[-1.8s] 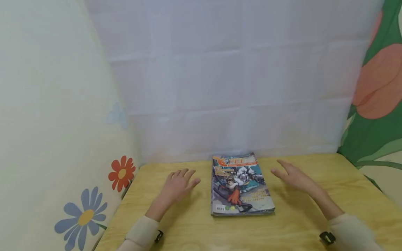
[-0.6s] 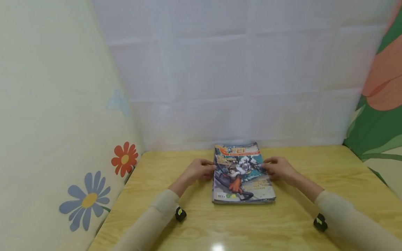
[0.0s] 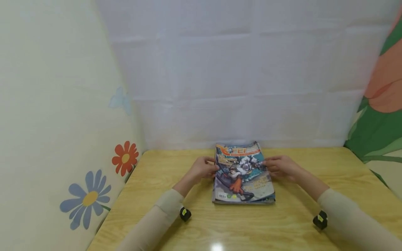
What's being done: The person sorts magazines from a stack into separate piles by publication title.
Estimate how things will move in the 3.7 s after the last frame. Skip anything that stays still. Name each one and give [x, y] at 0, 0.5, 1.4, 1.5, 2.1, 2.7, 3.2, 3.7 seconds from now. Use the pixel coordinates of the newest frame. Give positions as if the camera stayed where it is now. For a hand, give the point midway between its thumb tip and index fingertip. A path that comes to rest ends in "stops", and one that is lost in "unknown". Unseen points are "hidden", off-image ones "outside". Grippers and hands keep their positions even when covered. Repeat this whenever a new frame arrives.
large FEI magazine with orange title: [242, 172] [242, 171] [252, 162] [256, 161] [283, 162] [304, 168] [307, 171] [307, 174]
left hand: [205, 164] [205, 163] [212, 153] [216, 152] [243, 152] [263, 158] [266, 162] [261, 161]
right hand: [251, 162] [251, 163] [261, 154] [264, 153] [291, 155] [307, 161] [311, 164] [315, 164]

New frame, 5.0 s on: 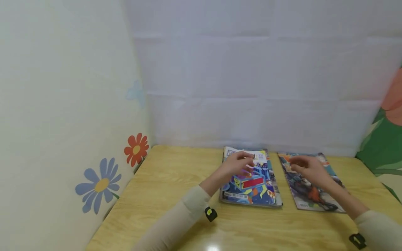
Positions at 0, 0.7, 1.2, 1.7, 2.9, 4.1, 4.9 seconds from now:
purple Youth Digest magazine: [248, 178] [248, 178] [249, 176] [249, 175] [250, 175] [247, 159] [235, 157]
left hand: [240, 158] [217, 161] [211, 166] [213, 170] [216, 168] [211, 154] [199, 153]
right hand: [275, 163] [257, 168] [255, 173] [255, 176] [255, 171] [251, 168] [242, 167]

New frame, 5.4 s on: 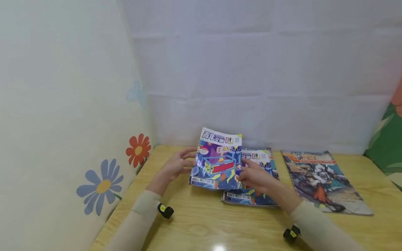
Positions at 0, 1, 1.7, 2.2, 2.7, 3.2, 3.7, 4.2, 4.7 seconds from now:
purple Youth Digest magazine: [218, 158] [184, 166] [184, 169] stops
left hand: [185, 155] [155, 163] [152, 158] [168, 146] [189, 155] [204, 167] [210, 174] [213, 174] [216, 172]
right hand: [225, 167] [192, 172] [195, 170] [212, 161] [228, 166] [243, 172] [256, 178] stops

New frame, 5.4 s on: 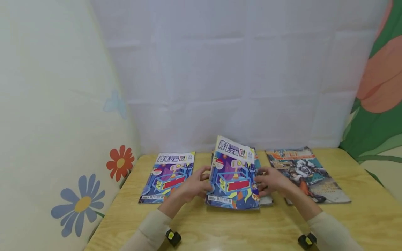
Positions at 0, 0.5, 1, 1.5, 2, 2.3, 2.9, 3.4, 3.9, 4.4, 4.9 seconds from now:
purple Youth Digest magazine: [234, 174] [233, 171] [230, 163] [224, 163] [208, 165] [197, 167] [175, 170] [169, 175] stops
left hand: [201, 177] [199, 176] [196, 171] [190, 170] [174, 171] [163, 173] [143, 175] [137, 179] [135, 181] [136, 181] [134, 176]
right hand: [243, 173] [240, 174] [239, 169] [236, 169] [218, 170] [206, 172] [184, 174] [178, 178] [176, 181] [176, 181] [178, 174]

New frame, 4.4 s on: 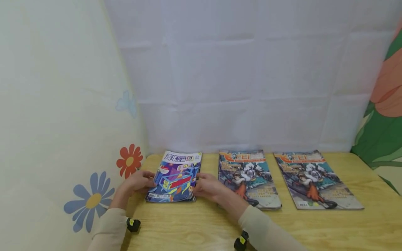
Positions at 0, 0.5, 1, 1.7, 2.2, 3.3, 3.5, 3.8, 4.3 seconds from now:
left hand: [144, 179] [142, 175] [161, 166] [192, 171] [202, 171] [206, 177] [207, 176] [208, 176] [209, 173]
right hand: [184, 181] [185, 174] [204, 167] [242, 168] [253, 168] [258, 178] stops

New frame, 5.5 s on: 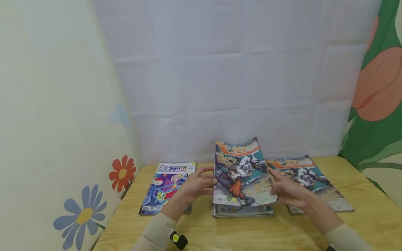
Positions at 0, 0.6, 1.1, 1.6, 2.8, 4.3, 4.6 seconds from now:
large FEI magazine with orange title: [242, 172] [266, 176] [294, 180] [305, 180] stops
left hand: [203, 173] [226, 178] [254, 182] [266, 182] [265, 183] [208, 179] [204, 180]
right hand: [256, 177] [280, 182] unknown

